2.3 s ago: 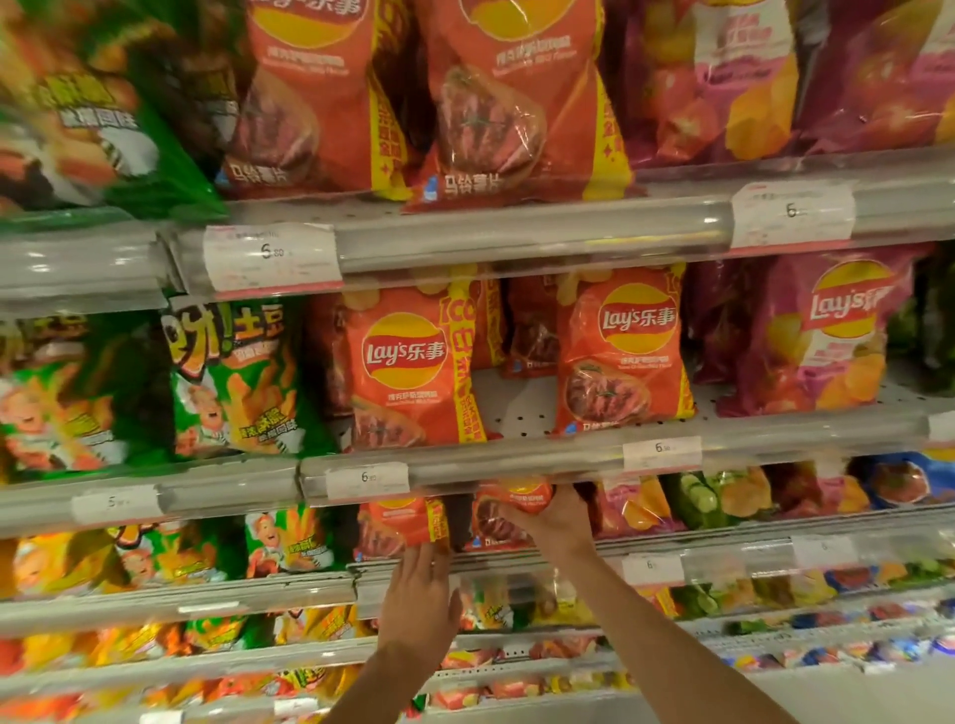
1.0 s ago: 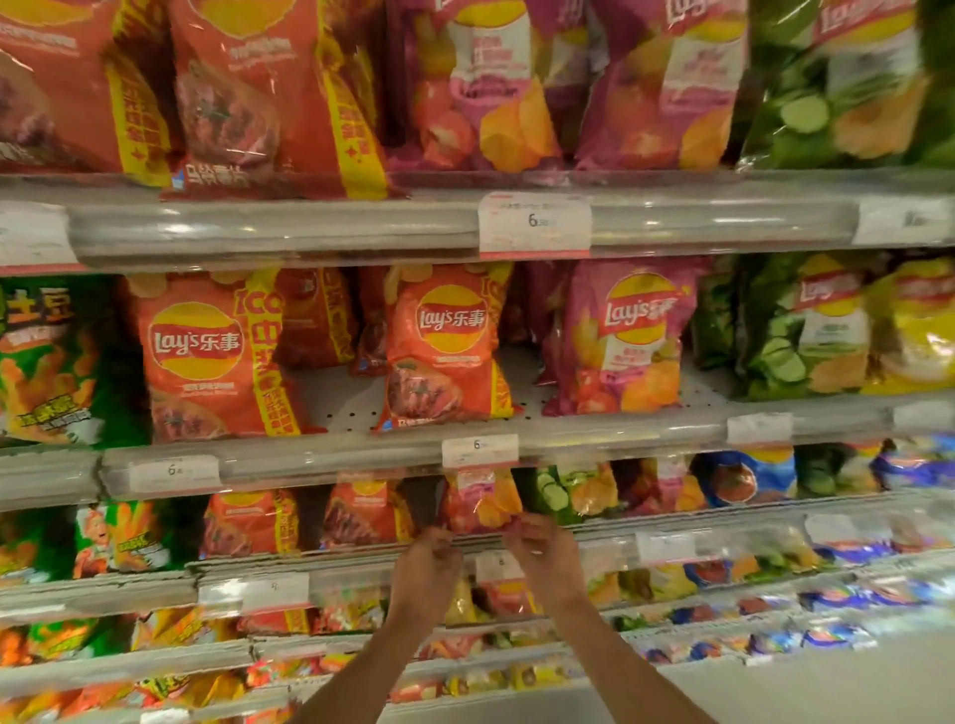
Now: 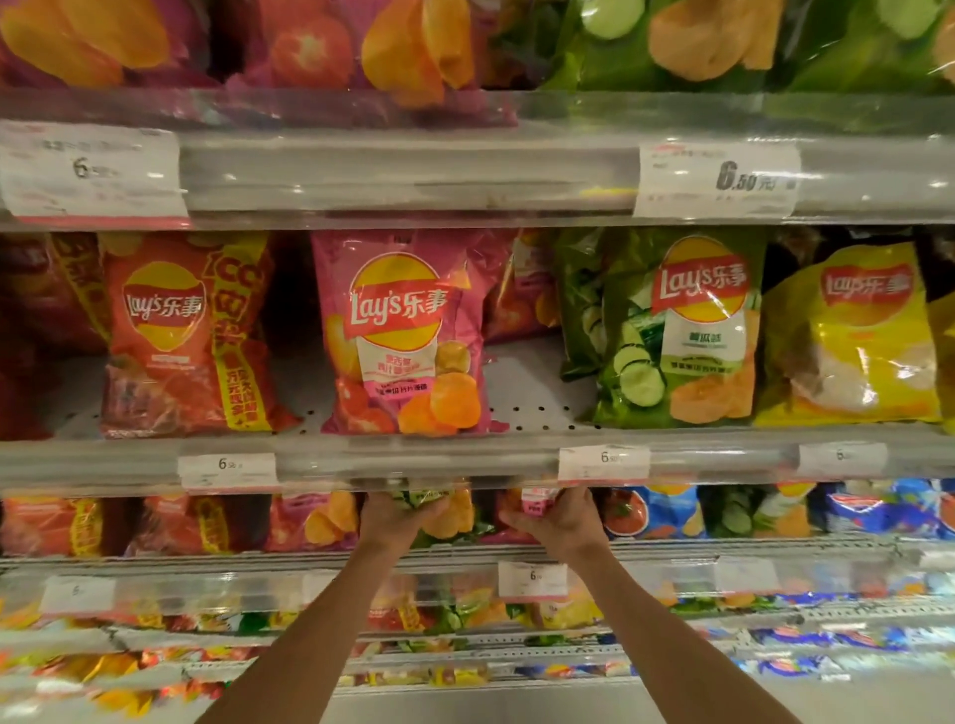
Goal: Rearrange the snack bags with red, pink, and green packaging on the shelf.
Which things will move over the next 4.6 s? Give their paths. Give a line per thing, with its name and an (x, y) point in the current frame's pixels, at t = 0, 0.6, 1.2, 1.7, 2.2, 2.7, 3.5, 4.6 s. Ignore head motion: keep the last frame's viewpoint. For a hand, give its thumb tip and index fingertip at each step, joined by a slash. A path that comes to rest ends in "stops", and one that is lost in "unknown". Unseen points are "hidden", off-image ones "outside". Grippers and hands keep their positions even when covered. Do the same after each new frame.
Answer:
green cucumber Lay's bag: (440, 515) (440, 516) (434, 517) (428, 516) (464, 511) (540, 509) hidden (538, 511)
pink tomato Lay's bag: (525, 508) (518, 512) (511, 510) (509, 512) (575, 518) (667, 535) (516, 534) (411, 504)
left hand: (449, 508)/(404, 476) (443, 510)/(403, 492) (427, 493)/(399, 506) (421, 500)/(395, 506) (465, 503)/(426, 491) (544, 516)/(514, 491) (419, 561)/(423, 544) (325, 599)/(322, 539)
right hand: (500, 512)/(557, 474) (503, 505)/(551, 482) (500, 496)/(542, 478) (499, 506)/(544, 481) (550, 520)/(614, 497) (636, 563)/(696, 541) (477, 555)/(557, 520) (387, 520)/(447, 498)

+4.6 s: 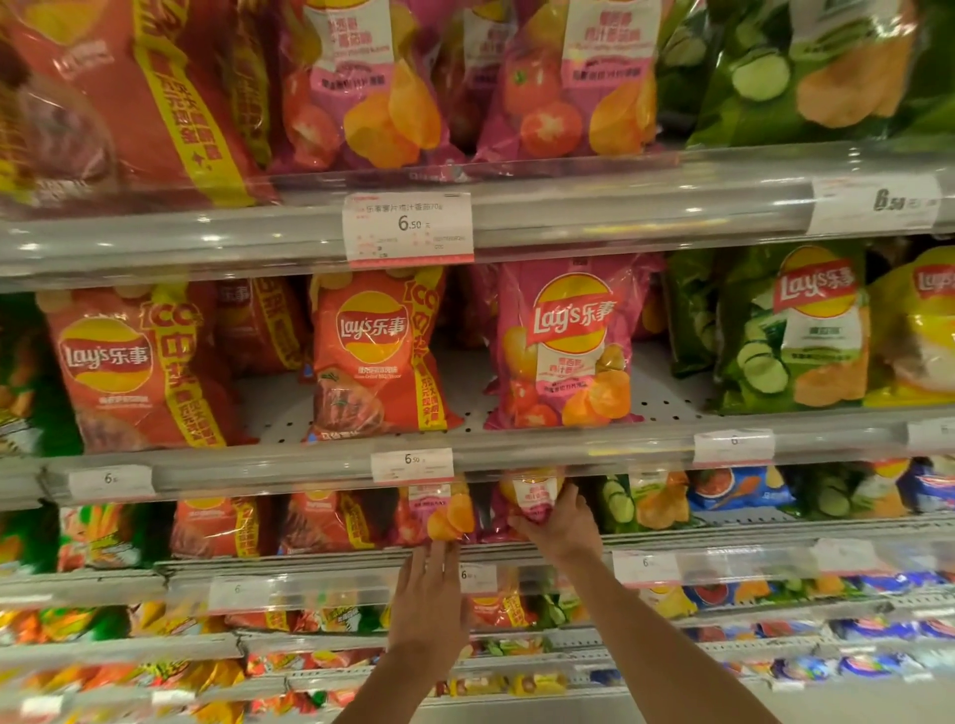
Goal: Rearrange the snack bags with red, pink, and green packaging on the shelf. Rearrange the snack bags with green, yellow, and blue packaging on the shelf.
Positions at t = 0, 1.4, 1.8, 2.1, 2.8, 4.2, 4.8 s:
light blue Lay's bag: (739, 487) (739, 487) (755, 489) (752, 492) (743, 492) (854, 484) (828, 501)
green cucumber Lay's bag: (854, 490) (854, 490) (846, 487) (832, 490) (853, 489) outside outside
left hand: (469, 585)/(457, 532) (776, 514)/(741, 496) (765, 480)/(720, 458) (756, 479)/(734, 490) (753, 476)/(698, 466) (870, 507)/(820, 485) (869, 533)/(831, 493)
right hand: (509, 515)/(557, 494) (888, 514)/(908, 495) (833, 495)/(866, 465) (816, 480)/(849, 471) (839, 481)/(882, 472) outside outside

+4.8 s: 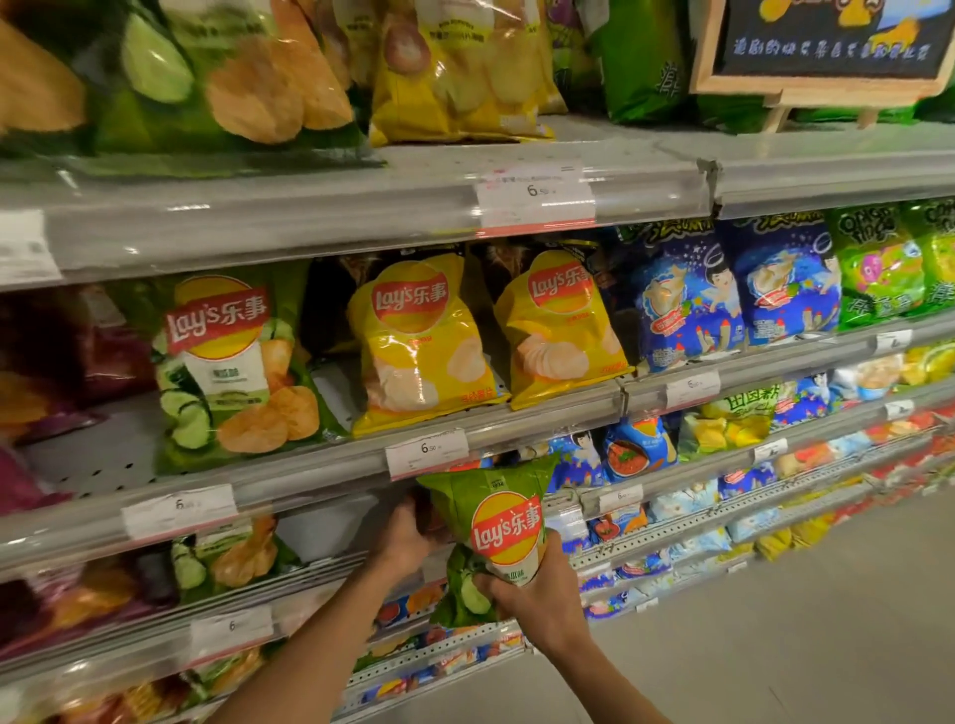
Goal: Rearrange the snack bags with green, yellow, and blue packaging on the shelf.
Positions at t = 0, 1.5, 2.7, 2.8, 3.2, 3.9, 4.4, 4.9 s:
light blue Lay's bag: (425, 512) (461, 489) stops
green cucumber Lay's bag: (492, 534) (340, 520) (359, 520) stops
dark blue Lonely God snack bag: (567, 461) (567, 461) (567, 461) (567, 461) (573, 462) (569, 464) (577, 463) (598, 447)
blue Lay's bag with black top: (637, 445) (637, 445) (637, 445) (637, 445) (632, 445) (624, 449) (637, 453) (692, 483)
left hand: (454, 537)/(438, 500) (273, 605)/(260, 572) (577, 516)/(546, 506) (587, 502)/(545, 489) (586, 459)/(522, 455) (580, 453)/(536, 455) (575, 450)/(542, 468) (628, 444)/(569, 449)
right hand: (474, 585)/(518, 545) (318, 547)/(381, 498) (665, 481)/(677, 465) (662, 470)/(677, 454) (635, 457)/(651, 417) (621, 448)/(642, 430) (635, 465)/(657, 443) (700, 520)/(716, 487)

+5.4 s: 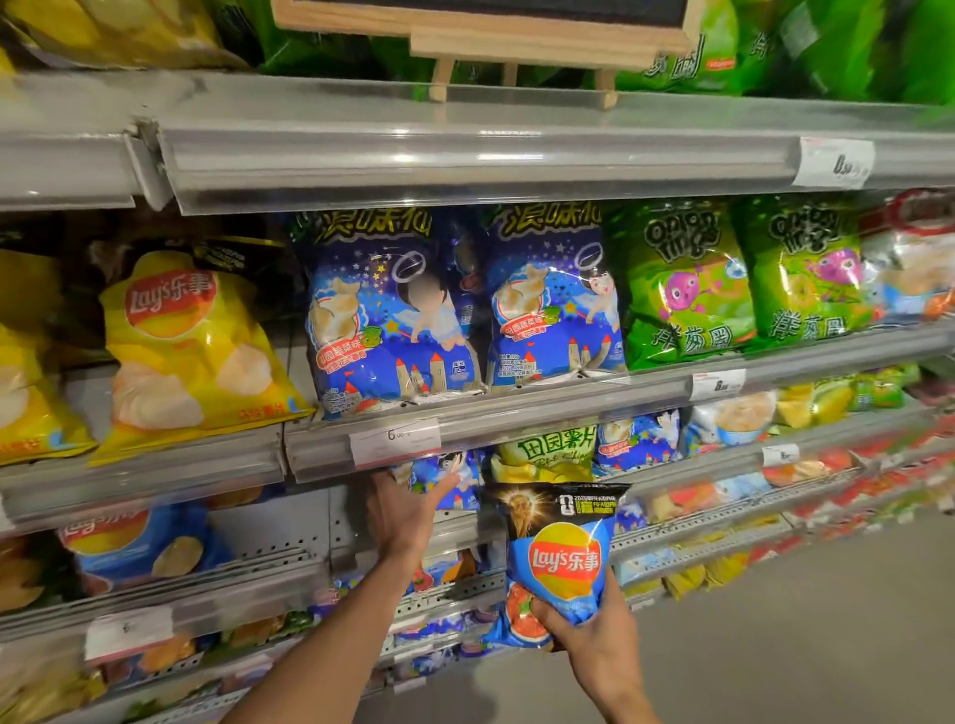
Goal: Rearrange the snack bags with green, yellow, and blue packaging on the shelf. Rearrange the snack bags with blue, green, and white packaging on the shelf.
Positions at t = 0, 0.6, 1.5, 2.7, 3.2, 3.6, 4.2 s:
blue Lay's bag with black top: (557, 564) (512, 568) (291, 511) (288, 519) stops
left hand: (460, 474)/(393, 472) (452, 508)/(404, 478) (220, 579)/(232, 543) (272, 591)/(241, 554) (472, 574)/(444, 566) (567, 530)/(532, 524) (592, 475)/(516, 453)
right hand: (527, 610)/(569, 577) (484, 617)/(528, 576) (271, 506)/(322, 507) (296, 560)/(346, 516) (561, 522)/(574, 506) (669, 502)/(683, 488) (657, 448)/(687, 425)

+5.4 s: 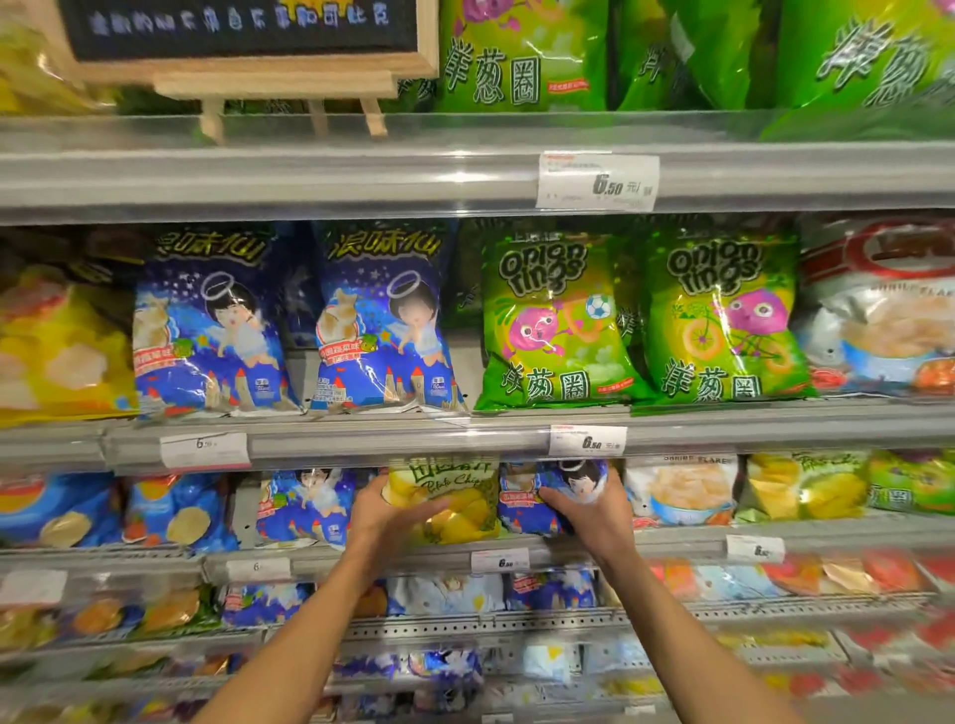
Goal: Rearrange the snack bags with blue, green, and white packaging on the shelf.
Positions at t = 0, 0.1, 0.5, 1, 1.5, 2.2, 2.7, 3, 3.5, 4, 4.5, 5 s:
yellow-green potato chips bag: (443, 499) (442, 501) (481, 511) (561, 496) (534, 497) (556, 499) stops
dark blue Lonely God snack bag: (549, 494) (553, 496) (619, 528) (718, 558) (642, 574) (453, 518) (428, 511) stops
left hand: (448, 504)/(419, 493) (447, 509)/(420, 495) (474, 524)/(453, 524) (558, 495)/(523, 481) (543, 512)/(520, 503) (391, 568)/(384, 520) (399, 577)/(383, 528) (400, 580)/(382, 528) (440, 582)/(436, 558) (631, 543)/(637, 537) (719, 501)/(658, 485) (697, 496)/(628, 465)
right hand: (538, 492)/(577, 470) (541, 496)/(576, 475) (607, 564)/(635, 539) (709, 610)/(739, 579) (638, 623)/(669, 581) (438, 519)/(479, 491) (415, 502)/(454, 477) (408, 514)/(450, 477) (459, 540)/(484, 506) (728, 544)/(734, 532) (841, 504)/(871, 482) (804, 488)/(817, 483)

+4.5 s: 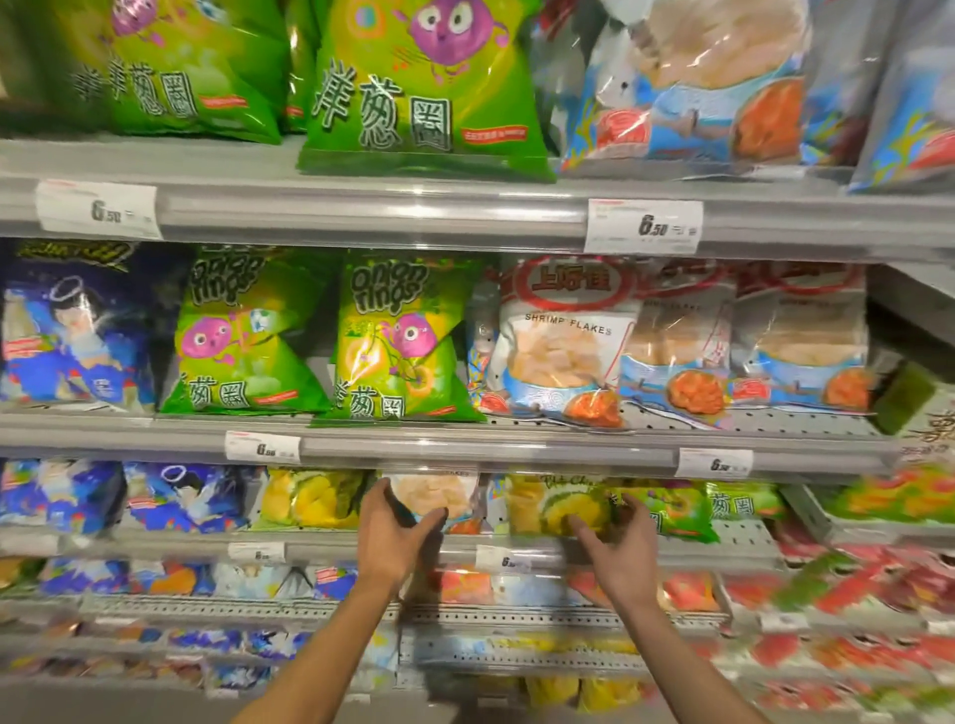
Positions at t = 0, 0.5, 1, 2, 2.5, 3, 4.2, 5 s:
white shrimp flakes bag: (436, 500) (434, 500) (433, 497) (550, 502) (546, 498) hidden (551, 501) (551, 501)
yellow-green potato chips bag: (555, 505) (549, 505) (553, 503) (714, 566) (665, 593) (498, 563) (418, 503) (422, 495)
left hand: (444, 512)/(403, 492) (446, 505)/(401, 470) (441, 501)/(410, 484) (561, 497)/(524, 497) (560, 512)/(519, 494) (389, 613)/(402, 555) (333, 569)/(330, 519) (353, 632)/(352, 581)
right hand: (570, 524)/(618, 503) (548, 505)/(582, 501) (551, 499)/(587, 492) (688, 608)/(727, 590) (653, 650)/(686, 619) (492, 613)/(523, 573) (414, 502)/(464, 485) (460, 592)/(489, 585)

